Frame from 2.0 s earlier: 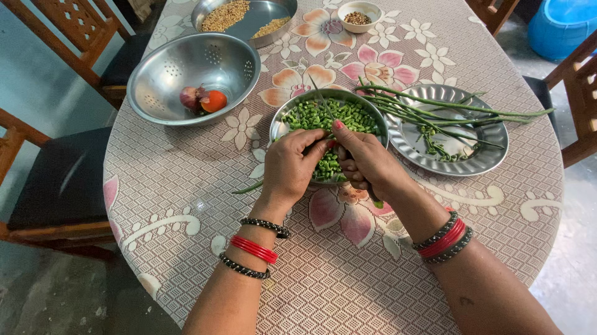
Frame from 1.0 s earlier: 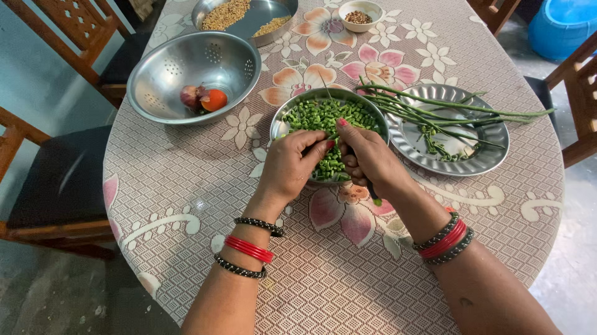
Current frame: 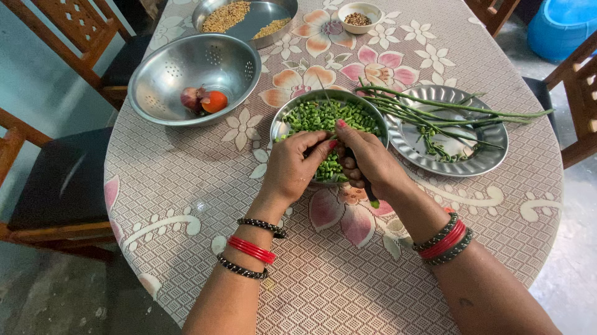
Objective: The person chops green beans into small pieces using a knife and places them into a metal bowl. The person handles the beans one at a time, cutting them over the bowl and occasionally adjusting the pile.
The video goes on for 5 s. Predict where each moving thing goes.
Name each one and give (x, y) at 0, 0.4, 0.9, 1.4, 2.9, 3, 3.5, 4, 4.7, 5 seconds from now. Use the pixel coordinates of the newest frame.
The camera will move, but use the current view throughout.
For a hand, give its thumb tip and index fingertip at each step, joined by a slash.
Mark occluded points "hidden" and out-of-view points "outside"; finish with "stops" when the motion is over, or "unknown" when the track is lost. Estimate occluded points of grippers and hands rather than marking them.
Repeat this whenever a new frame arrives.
left hand: (331, 144)/(331, 137) (328, 145)/(325, 135) (324, 141)/(322, 132) (327, 142)/(324, 135) (322, 140)/(319, 131) (326, 142)/(326, 135) (326, 142)/(325, 134) (321, 139)/(320, 132) (325, 141)/(322, 138) (321, 137)/(319, 133)

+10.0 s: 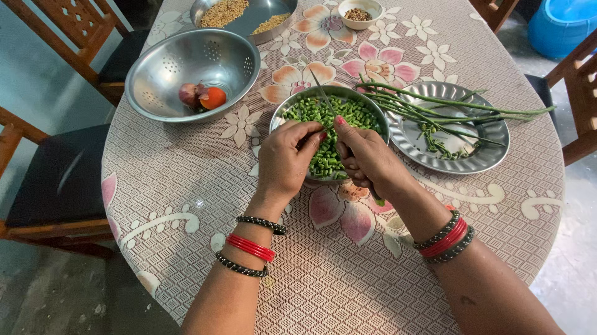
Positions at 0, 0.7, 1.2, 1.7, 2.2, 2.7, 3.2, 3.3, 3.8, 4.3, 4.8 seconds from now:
left hand: (321, 135)/(320, 126) (330, 144)/(328, 134) (324, 137)/(322, 129) (333, 141)/(332, 132) (324, 140)/(324, 131) (327, 138)/(327, 130) (327, 141)/(325, 136) (325, 142)/(323, 136) (333, 143)/(332, 135) stops
right hand: (343, 119)/(349, 154) (345, 122)/(345, 148) (347, 120)/(350, 151) (348, 121)/(345, 149) (345, 119)/(350, 152) (341, 123)/(348, 155) (342, 123)/(348, 157) (341, 122)/(351, 158) (338, 124)/(336, 153) (340, 123)/(348, 153) (335, 124)/(342, 140)

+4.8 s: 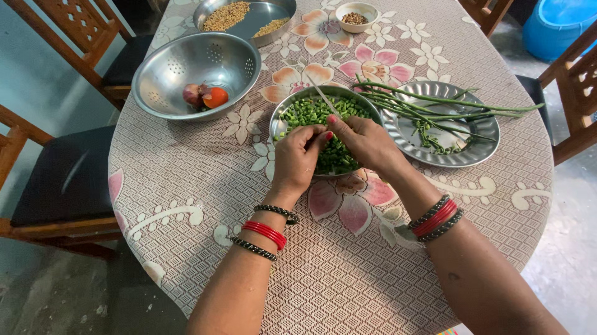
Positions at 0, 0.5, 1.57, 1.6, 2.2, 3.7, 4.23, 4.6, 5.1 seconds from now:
right hand: (330, 118)/(339, 134) (335, 116)/(339, 141) (335, 116)/(344, 140) (335, 116)/(347, 142) (338, 123)/(347, 137) (336, 119)/(346, 137) (335, 123)/(350, 141) (336, 123)/(347, 141) (335, 122)/(340, 139)

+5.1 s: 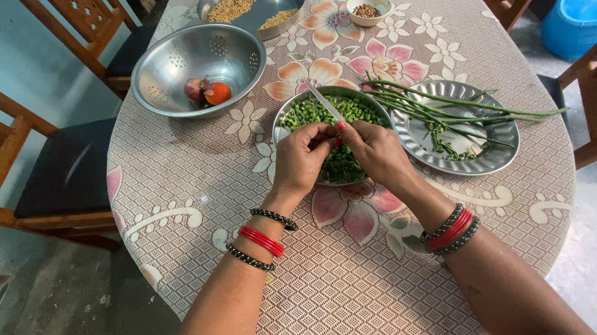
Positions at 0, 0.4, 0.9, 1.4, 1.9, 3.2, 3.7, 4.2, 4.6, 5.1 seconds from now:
knife with black and green handle: (339, 117) (340, 117) (338, 118) (338, 116) (336, 119) (335, 120) (334, 121) (348, 117) (356, 118) (345, 119)
left hand: (333, 139)/(337, 131) (338, 138)/(341, 129) (336, 138)/(339, 129) (335, 139)/(339, 132) (334, 138)/(336, 132) (336, 137)/(337, 132) (334, 138)/(333, 131) (318, 127)/(318, 124) (330, 134)/(329, 128) (334, 138)/(333, 132)
right hand: (341, 125)/(347, 142) (339, 128)/(354, 142) (339, 128)/(349, 142) (342, 129)/(352, 143) (338, 128)/(346, 141) (341, 125)/(348, 148) (341, 130)/(345, 136) (349, 130)/(369, 129) (351, 131)/(364, 123) (347, 141)/(356, 131)

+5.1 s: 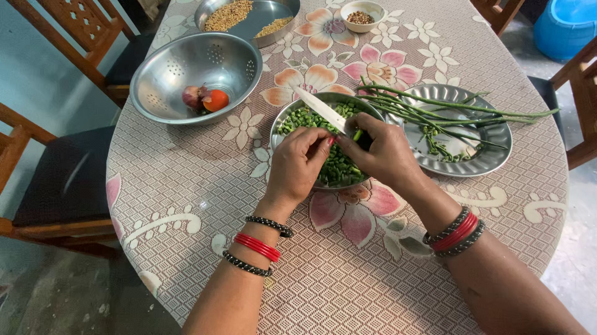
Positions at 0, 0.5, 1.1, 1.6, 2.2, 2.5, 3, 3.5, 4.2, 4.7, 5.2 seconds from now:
knife with black and green handle: (340, 123) (341, 123) (417, 91) (417, 102) (407, 81) (351, 120) (373, 100) (396, 108) (392, 95) (382, 101) (407, 79)
long green bean: hidden hidden hidden (428, 116) (397, 86) (339, 117) (316, 120) (307, 114) (307, 116) (288, 120) (252, 113)
left hand: (329, 143)/(328, 136) (331, 145)/(331, 140) (342, 175)/(336, 171) (353, 182)/(349, 176) (343, 149)/(344, 144) (314, 125)/(324, 118) (299, 121)/(307, 117) (286, 120)/(291, 113) (288, 120)/(295, 112) (282, 117)/(295, 118) (259, 110)/(274, 117)
right hand: (342, 144)/(351, 135) (339, 144)/(343, 134) (418, 111)/(423, 107) (415, 122)/(425, 108) (409, 98)/(415, 90) (355, 127)/(359, 113) (361, 116)/(380, 101) (404, 85)/(383, 115) (397, 88)/(397, 119) (382, 110)/(387, 126) (410, 82)/(403, 106)

